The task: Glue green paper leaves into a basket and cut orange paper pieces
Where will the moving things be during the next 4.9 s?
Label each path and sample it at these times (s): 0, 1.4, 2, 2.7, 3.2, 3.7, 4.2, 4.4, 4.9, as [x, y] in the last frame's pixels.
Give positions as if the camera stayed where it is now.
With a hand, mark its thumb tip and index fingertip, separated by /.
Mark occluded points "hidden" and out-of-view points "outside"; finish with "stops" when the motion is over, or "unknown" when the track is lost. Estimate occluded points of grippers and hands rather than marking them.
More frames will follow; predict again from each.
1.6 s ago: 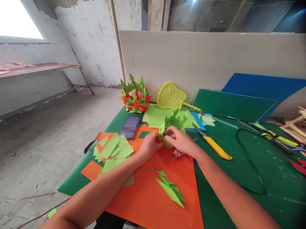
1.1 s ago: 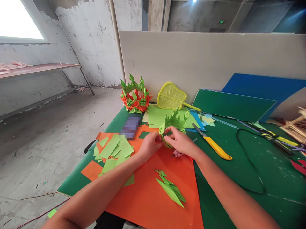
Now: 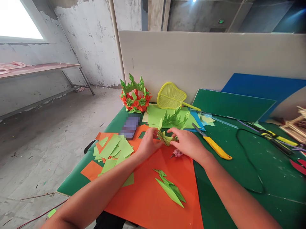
pink hot glue gun: [179, 153] [195, 144] [197, 137] [196, 137] [197, 137] [191, 138] [190, 138] [190, 138] [193, 137]
folded green paper leaf: [175, 189] [174, 147] [155, 138] [161, 140] [164, 142] [164, 145] [163, 144] [162, 143] [161, 141]
left hand: [161, 143]/[159, 134] [170, 158]/[169, 154] [162, 140]/[162, 143] [166, 142]/[166, 142] [164, 138]/[164, 141] [166, 142]/[162, 143] [166, 142]/[162, 143] [165, 140]/[161, 142] [162, 138]/[159, 139]
right hand: [172, 142]/[167, 133] [196, 151]/[198, 148] [192, 147]/[198, 145] [191, 146]/[198, 143] [192, 145]/[200, 145] [189, 146]/[194, 144] [191, 145]/[194, 143] [192, 145]/[194, 142] [194, 144]/[197, 143]

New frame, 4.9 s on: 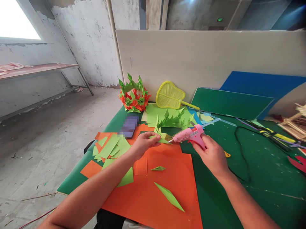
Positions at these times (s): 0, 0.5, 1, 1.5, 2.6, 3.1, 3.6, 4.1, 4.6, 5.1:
pink hot glue gun: [191, 135] [192, 135] [195, 136] [189, 145] [177, 147] stops
folded green paper leaf: [160, 139] [160, 139] [157, 134] [154, 132] [164, 137] [165, 138] [165, 140] [166, 140] [164, 142] [162, 141]
left hand: [161, 137]/[158, 138] [161, 136]/[158, 137] [159, 134]/[157, 134] [159, 134]/[154, 130] [165, 140]/[163, 139] [163, 139]/[163, 137] [162, 140]/[165, 136] [162, 142]/[165, 141] stops
right hand: [193, 142]/[195, 141] [194, 142]/[197, 143] [195, 144]/[198, 144] [192, 146]/[199, 150] [166, 137]/[166, 138] [168, 137]/[167, 138] [172, 138]/[168, 141] [172, 140]/[168, 142] [171, 141]/[166, 143] [168, 142]/[163, 142]

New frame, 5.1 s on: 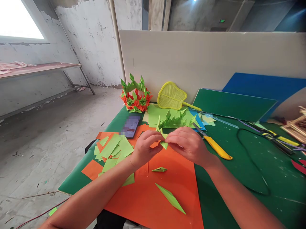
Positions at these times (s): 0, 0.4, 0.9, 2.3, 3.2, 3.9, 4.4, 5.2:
pink hot glue gun: [180, 149] [180, 149] [180, 149] [180, 149] [180, 149] [180, 149] [180, 149] [190, 147]
folded green paper leaf: [164, 142] [171, 139] [178, 126] [168, 134] [168, 133] stops
left hand: [160, 143]/[165, 141] [164, 142]/[163, 140] [157, 132]/[158, 137] [165, 139]/[165, 136] [166, 139]/[164, 135] [163, 138]/[164, 135] [164, 136]/[161, 137] [172, 154]/[160, 155]
right hand: [171, 143]/[166, 143] [168, 141]/[166, 142] [179, 125]/[179, 126] [169, 134]/[170, 136] [170, 135]/[168, 135] [170, 137]/[168, 132] [176, 133]/[173, 124] [191, 151]/[199, 152]

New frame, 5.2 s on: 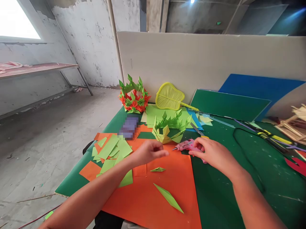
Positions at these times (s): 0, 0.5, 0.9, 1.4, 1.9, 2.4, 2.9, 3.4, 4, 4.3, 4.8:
pink hot glue gun: [187, 146] [188, 147] [192, 141] [188, 139] [186, 139] [186, 139] [187, 139] [188, 139] [185, 146] [186, 150] [185, 150]
small folded green paper leaf: [158, 170] [160, 158] [161, 149] [162, 149] [163, 150] [163, 148] [161, 146] [161, 144] [161, 144] [164, 148] [170, 155]
left hand: [169, 154]/[158, 155] [160, 169]/[160, 170] [163, 146]/[160, 146] [163, 144]/[157, 146] [163, 143]/[157, 146] [162, 142]/[157, 146] [162, 141]/[156, 144] [162, 140]/[156, 143] [162, 139]/[160, 140] [165, 142]/[163, 139] [169, 148]/[162, 143]
right hand: [189, 151]/[196, 151] [193, 155]/[195, 152] [200, 152]/[193, 138] [187, 148]/[189, 143] [187, 149]/[189, 148] [188, 149]/[190, 147] [191, 148]/[194, 149] [192, 148]/[192, 146] [187, 148]/[191, 152] [188, 143]/[191, 147] [168, 146]/[167, 148]

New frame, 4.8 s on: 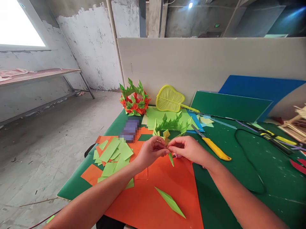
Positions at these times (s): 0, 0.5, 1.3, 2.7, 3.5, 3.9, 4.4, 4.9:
small folded green paper leaf: [171, 158] [174, 139] [169, 141] [167, 141] [167, 141] [167, 140] hidden hidden
left hand: [170, 151]/[163, 145] [166, 147]/[165, 149] [165, 148]/[172, 150] [164, 149]/[173, 151] [163, 148]/[172, 149] [164, 147]/[172, 148] stops
right hand: [169, 148]/[167, 151] [179, 129]/[177, 131] [174, 135]/[172, 137] [172, 137]/[172, 139] stops

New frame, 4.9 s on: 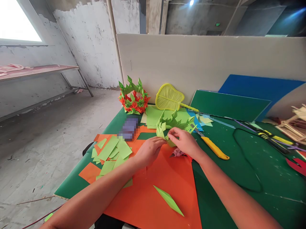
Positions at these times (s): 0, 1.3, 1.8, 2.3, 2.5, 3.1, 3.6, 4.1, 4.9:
pink hot glue gun: [180, 153] [186, 150] [194, 142] [188, 141] [188, 141] [188, 141] [189, 141] stops
long folded green paper leaf: [168, 200] [172, 174] [161, 145] [164, 149] [164, 149] [163, 148] [162, 145] [161, 144] [159, 141]
left hand: [162, 144]/[169, 145] [171, 182]/[172, 176] [163, 142]/[162, 144] [165, 142]/[163, 146] [165, 141]/[162, 146] [164, 140]/[161, 145] [162, 139]/[158, 144] [161, 138]/[155, 144] [158, 136]/[154, 141]
right hand: [170, 135]/[169, 137] [191, 157]/[192, 152] [195, 151]/[196, 147] [187, 149]/[193, 148] [187, 149]/[192, 147] [189, 148]/[191, 146] [190, 149]/[192, 147] [191, 149]/[193, 148] [192, 149]/[197, 148]

